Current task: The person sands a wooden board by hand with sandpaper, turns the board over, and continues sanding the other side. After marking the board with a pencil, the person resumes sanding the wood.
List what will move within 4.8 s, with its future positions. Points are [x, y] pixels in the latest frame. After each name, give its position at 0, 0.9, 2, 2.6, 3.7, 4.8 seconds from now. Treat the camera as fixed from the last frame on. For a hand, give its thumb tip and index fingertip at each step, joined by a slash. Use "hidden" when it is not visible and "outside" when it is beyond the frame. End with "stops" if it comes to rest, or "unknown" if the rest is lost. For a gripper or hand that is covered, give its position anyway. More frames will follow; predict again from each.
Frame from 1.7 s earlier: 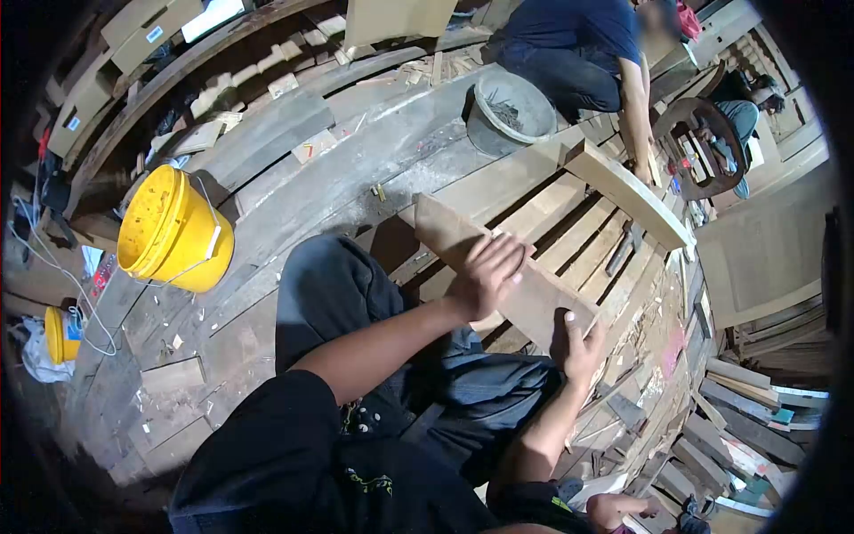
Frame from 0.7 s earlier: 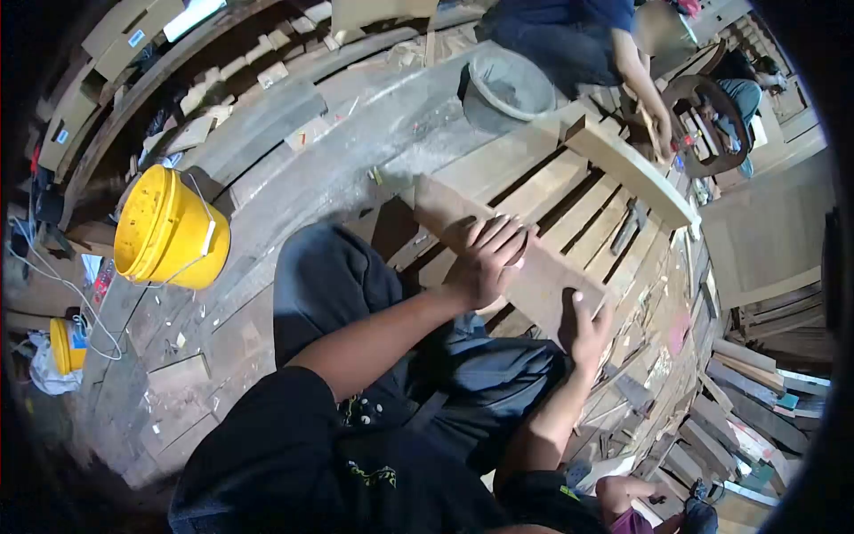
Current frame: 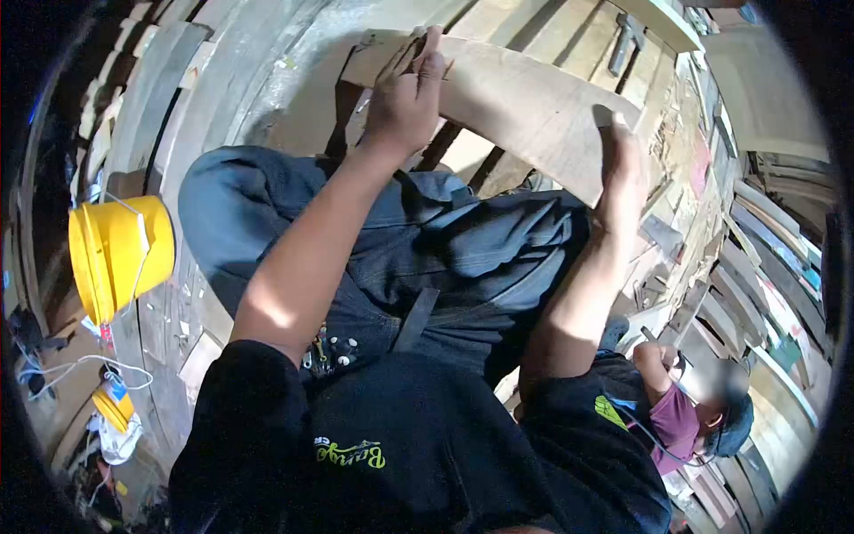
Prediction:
curved wooden board: [500, 96] [505, 110] [517, 122] [523, 122] [530, 128] [530, 125]
reddish folded sandpaper: [414, 56] [393, 60] [461, 101] [463, 99] [455, 106] [457, 93]
left hand: [441, 55]/[436, 30] [393, 50]/[403, 38] [488, 121]/[491, 91] [478, 115]/[473, 89] [465, 120]/[462, 93] [457, 102]/[456, 87]
right hand: [611, 117]/[606, 108] [626, 135]/[602, 132] [642, 148]/[617, 132] stops

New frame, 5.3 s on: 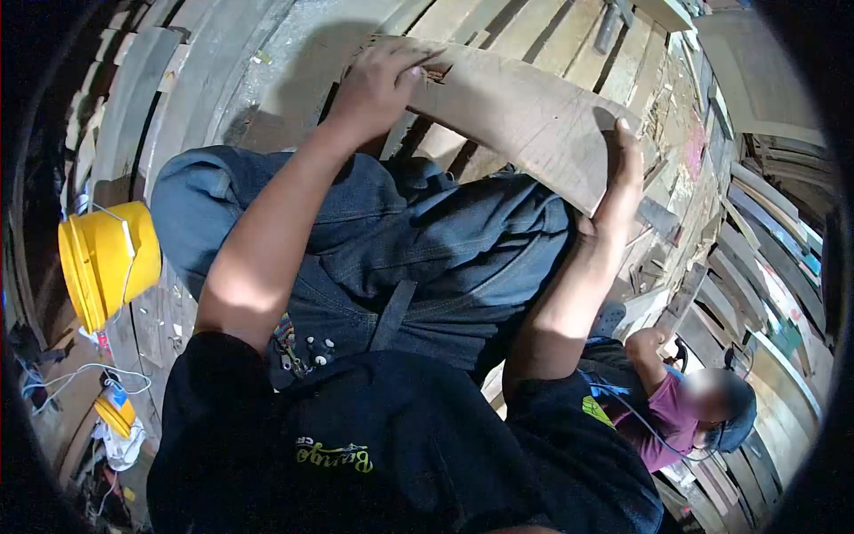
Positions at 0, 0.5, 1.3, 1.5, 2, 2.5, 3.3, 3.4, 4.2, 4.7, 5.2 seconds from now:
curved wooden board: [496, 101] [498, 99] [497, 105] [468, 101] [492, 27] outside [215, 173] [228, 146] [367, 172] [381, 196] [381, 200]
reddish folded sandpaper: [415, 63] [430, 83] [418, 79] [299, 73] [114, 445] [119, 526] [80, 469] [66, 452] hidden [147, 371] [184, 436]
left hand: [418, 64]/[424, 48] [442, 90]/[443, 68] [416, 87]/[412, 76] [282, 99]/[305, 74] [116, 461]/[108, 430] unknown
right hand: [623, 120]/[600, 111] [622, 124]/[602, 113] [622, 116]/[584, 101] [595, 116]/[564, 102] [764, 195]/[732, 148] [804, 374]/[805, 301] [581, 304]/[480, 182] [533, 192]/[447, 121] [522, 175]/[492, 151] [509, 208]/[482, 172] [513, 199]/[473, 167]

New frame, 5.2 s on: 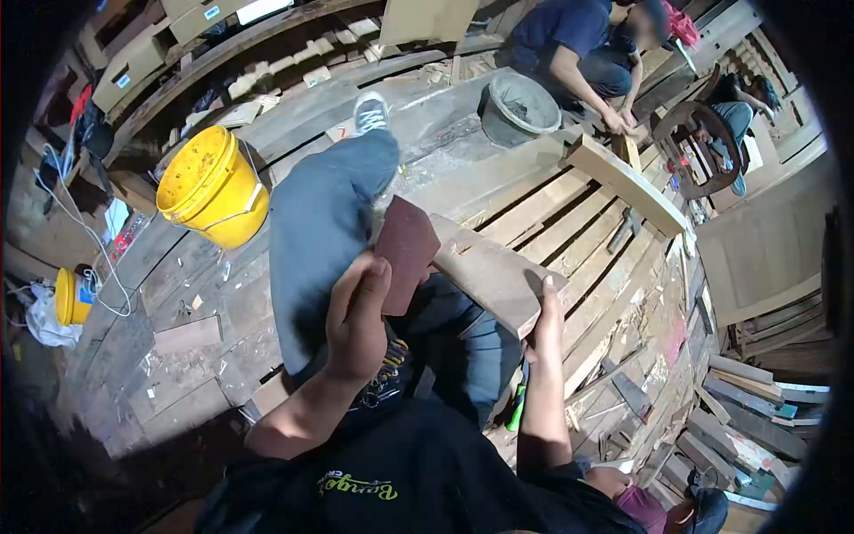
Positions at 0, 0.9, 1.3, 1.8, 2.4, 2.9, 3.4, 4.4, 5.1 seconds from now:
reddish folded sandpaper: [404, 251] [506, 251] [493, 236] [481, 239] [488, 242] stops
left hand: [378, 266]/[400, 249] [505, 259]/[518, 241] [500, 242]/[509, 230] [486, 248]/[494, 236] [492, 247]/[499, 232] [495, 245]/[504, 229] [501, 254]/[510, 240] [497, 250]/[502, 236] [498, 249]/[504, 236]
right hand: [549, 278]/[529, 274] [546, 297]/[527, 293] [544, 295]/[538, 287] [552, 285]/[546, 280] [552, 288]/[541, 283] [553, 287]/[543, 283] [556, 290]/[538, 285] [558, 293]/[539, 288] [553, 283]/[536, 280]

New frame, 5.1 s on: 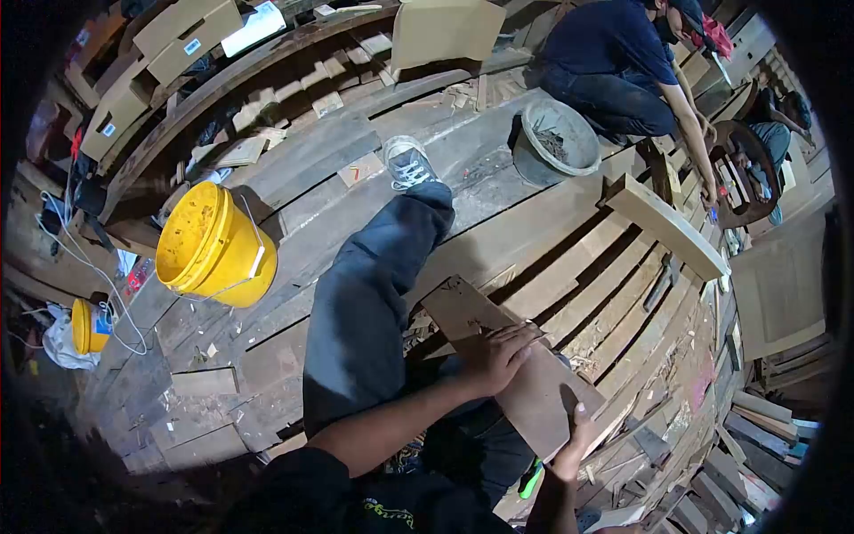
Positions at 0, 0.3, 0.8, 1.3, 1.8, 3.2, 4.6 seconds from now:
reddish folded sandpaper: [520, 335] [525, 341] [548, 364] [518, 335] [541, 354] [527, 344] [524, 342]
left hand: [527, 348]/[534, 329] [529, 360]/[540, 339] [544, 381]/[560, 356] [527, 356]/[539, 337] [537, 373]/[553, 355] [533, 362]/[546, 339] [531, 361]/[545, 341]

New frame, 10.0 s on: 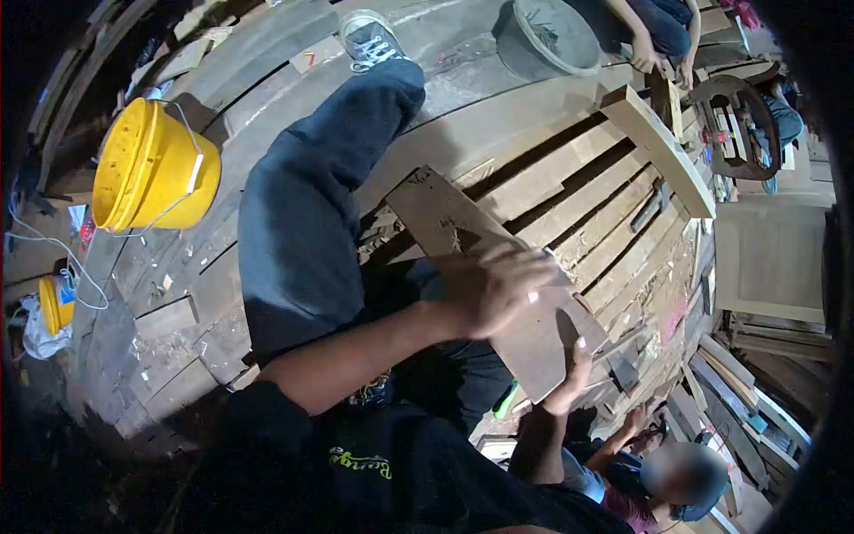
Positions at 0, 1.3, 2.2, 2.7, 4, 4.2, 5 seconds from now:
reddish folded sandpaper: [531, 268] [530, 263] [481, 221] [480, 216] [533, 265] [527, 254] [537, 286]
left hand: [530, 284]/[552, 262] [527, 286]/[541, 261] [492, 235]/[504, 216] [487, 222]/[493, 204] [520, 280]/[541, 257] [524, 272]/[538, 248] [536, 307]/[554, 280]

